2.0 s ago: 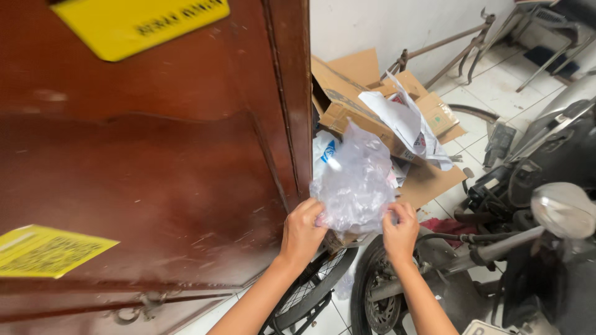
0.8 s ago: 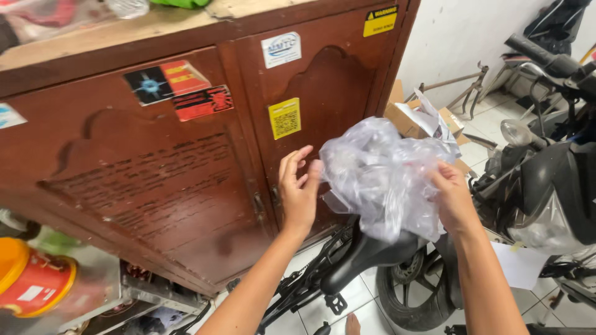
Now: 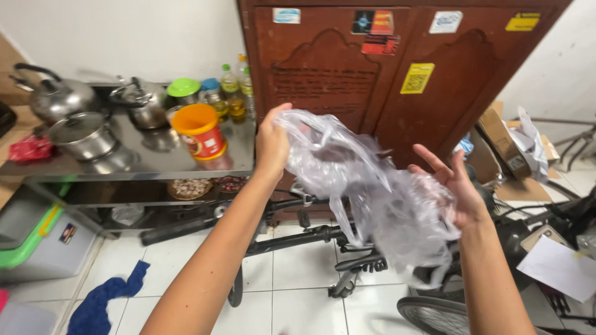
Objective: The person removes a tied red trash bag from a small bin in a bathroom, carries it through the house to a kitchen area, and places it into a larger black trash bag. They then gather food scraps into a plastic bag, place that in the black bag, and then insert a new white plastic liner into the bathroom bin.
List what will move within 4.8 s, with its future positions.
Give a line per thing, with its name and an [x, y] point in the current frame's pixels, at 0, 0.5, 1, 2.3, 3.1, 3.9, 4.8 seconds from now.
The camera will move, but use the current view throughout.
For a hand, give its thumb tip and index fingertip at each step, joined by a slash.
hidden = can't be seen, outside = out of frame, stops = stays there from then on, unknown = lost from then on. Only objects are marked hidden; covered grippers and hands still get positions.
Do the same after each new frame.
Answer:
crumpled clear plastic bags: [321, 154] [193, 131] [142, 143] [173, 155] stops
clear plastic liner bag: [414, 223] [253, 207] [120, 203] [154, 91] [221, 128] [204, 124] [198, 120]
left hand: [279, 126]/[289, 106] [99, 117]/[103, 97] [69, 119]/[96, 134] [134, 93]/[155, 94] [185, 121]/[197, 120] [192, 133]/[202, 116] [176, 125]/[179, 115]
right hand: [463, 150]/[416, 150] [268, 127]/[261, 116] [93, 177]/[97, 146] [200, 106]/[194, 101] [229, 153]/[231, 155] [239, 135]/[239, 121] [239, 149]/[253, 148]

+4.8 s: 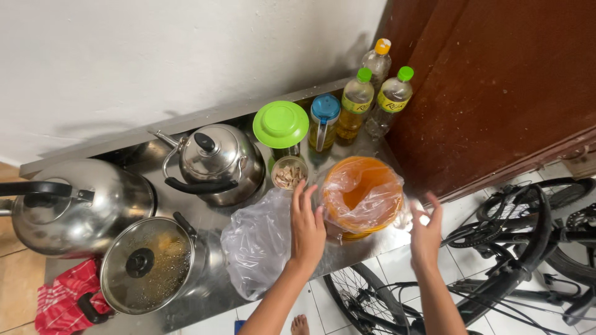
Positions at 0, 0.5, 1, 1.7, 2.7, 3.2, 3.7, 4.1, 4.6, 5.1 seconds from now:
crumpled clear plastic bags: [259, 242] [259, 242] [259, 242] [566, 316] outside outside outside [572, 264] outside outside
clear plastic liner bag: [363, 195] [362, 197] [362, 195] outside hidden hidden hidden hidden hidden hidden
small clear plastic scrap: hidden hidden hidden hidden hidden hidden hidden [513, 214] [587, 219] hidden
left hand: [319, 209]/[316, 190] [352, 248]/[359, 247] [320, 280]/[312, 204] outside/[589, 285] outside outside [530, 243]/[513, 234] [520, 234]/[513, 223] [593, 245]/[591, 231] outside
right hand: [414, 210]/[428, 200] [398, 223]/[405, 210] [348, 190]/[347, 183] outside outside outside outside outside outside outside

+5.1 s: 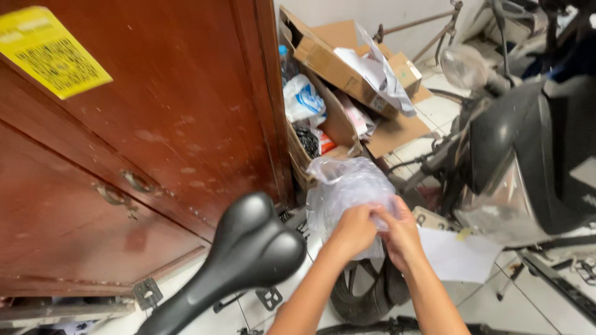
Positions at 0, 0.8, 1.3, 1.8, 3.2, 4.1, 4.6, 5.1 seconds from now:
crumpled clear plastic bags: [346, 194] [325, 118] [329, 128] hidden hidden hidden hidden hidden
white plastic bag with blue print: [303, 99] [303, 99] [309, 101] [321, 63] hidden hidden hidden hidden
left hand: [373, 218]/[381, 209] [303, 114]/[302, 114] [299, 103]/[299, 101] [327, 71]/[323, 65] unknown
right hand: [377, 207]/[379, 194] [328, 141]/[319, 132] [325, 147]/[326, 142] [323, 145]/[330, 140] unknown

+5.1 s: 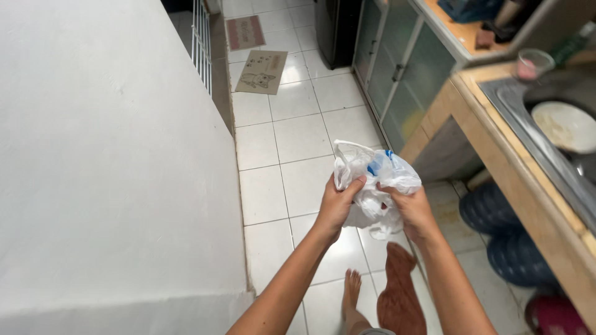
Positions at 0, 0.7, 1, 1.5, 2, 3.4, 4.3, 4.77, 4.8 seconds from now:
white plastic bag with blue print: [374, 184] [312, 27] outside outside outside outside outside outside outside
left hand: [364, 176]/[361, 166] [274, 18]/[273, 20] outside outside outside outside outside outside outside
right hand: [383, 186]/[384, 174] [317, 24]/[318, 23] outside outside outside outside outside outside outside

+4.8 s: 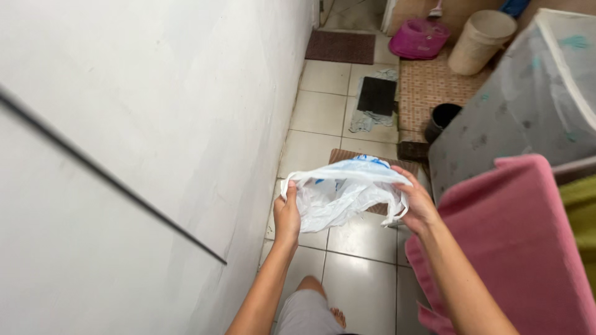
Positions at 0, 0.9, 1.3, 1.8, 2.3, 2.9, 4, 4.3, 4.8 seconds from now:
white plastic bag with blue print: [345, 193] outside outside outside outside outside outside outside outside
left hand: [290, 185]/[302, 194] outside outside outside outside outside outside outside outside
right hand: [394, 182]/[391, 168] outside outside outside outside outside outside outside outside

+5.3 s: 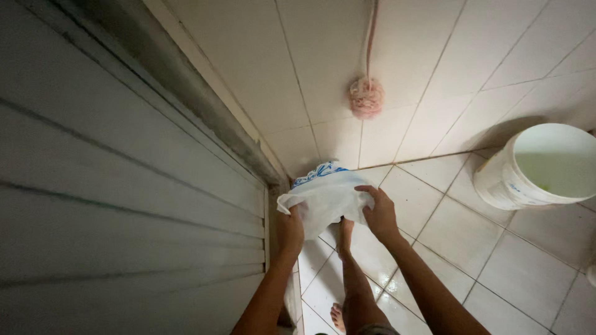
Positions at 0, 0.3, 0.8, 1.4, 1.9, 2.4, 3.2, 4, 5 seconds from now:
white plastic bag with blue print: [326, 195] [327, 189] [334, 186] [335, 215] [331, 193] [337, 202] [335, 197] [335, 199] [327, 191]
left hand: [298, 208]/[292, 204] [306, 199]/[299, 194] [308, 195]/[313, 189] [312, 231]/[309, 218] [323, 208]/[330, 200] [309, 206]/[308, 188] [315, 208]/[306, 195] [309, 208]/[298, 204] [334, 203]/[321, 190]
right hand: [368, 209]/[359, 187] [366, 200]/[360, 178] [370, 191]/[360, 167] [367, 208]/[354, 190] [330, 212]/[323, 206] [335, 208]/[330, 202] [361, 190]/[361, 186] [368, 188]/[365, 188] [343, 194]/[340, 192]

